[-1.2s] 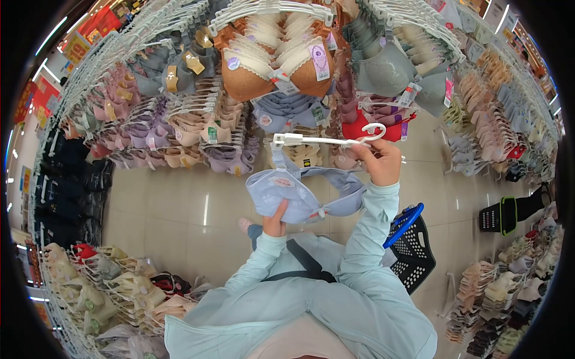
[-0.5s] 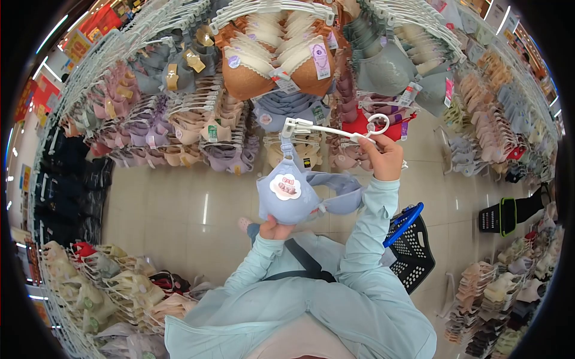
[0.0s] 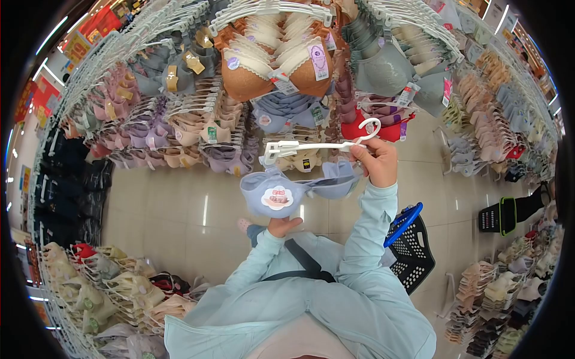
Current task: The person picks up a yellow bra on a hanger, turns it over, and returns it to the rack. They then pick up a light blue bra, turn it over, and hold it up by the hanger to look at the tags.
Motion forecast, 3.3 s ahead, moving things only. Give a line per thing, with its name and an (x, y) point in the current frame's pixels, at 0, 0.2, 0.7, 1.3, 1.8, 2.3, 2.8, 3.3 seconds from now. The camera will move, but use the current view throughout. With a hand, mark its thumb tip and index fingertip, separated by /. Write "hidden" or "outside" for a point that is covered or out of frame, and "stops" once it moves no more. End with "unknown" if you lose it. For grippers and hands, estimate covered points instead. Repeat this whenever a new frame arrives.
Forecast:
left hand: (299, 223)/(291, 196) (301, 222)/(299, 195) (310, 219)/(309, 208) (310, 215)/(303, 199) (303, 208)/(296, 199) (301, 204)/(294, 198) (309, 209)/(302, 196) (304, 203)/(293, 191)
right hand: (354, 148)/(353, 145) (354, 147)/(352, 145) (354, 140)/(351, 140) (355, 141)/(353, 142) (345, 148)/(345, 146) (338, 154)/(339, 149) stops

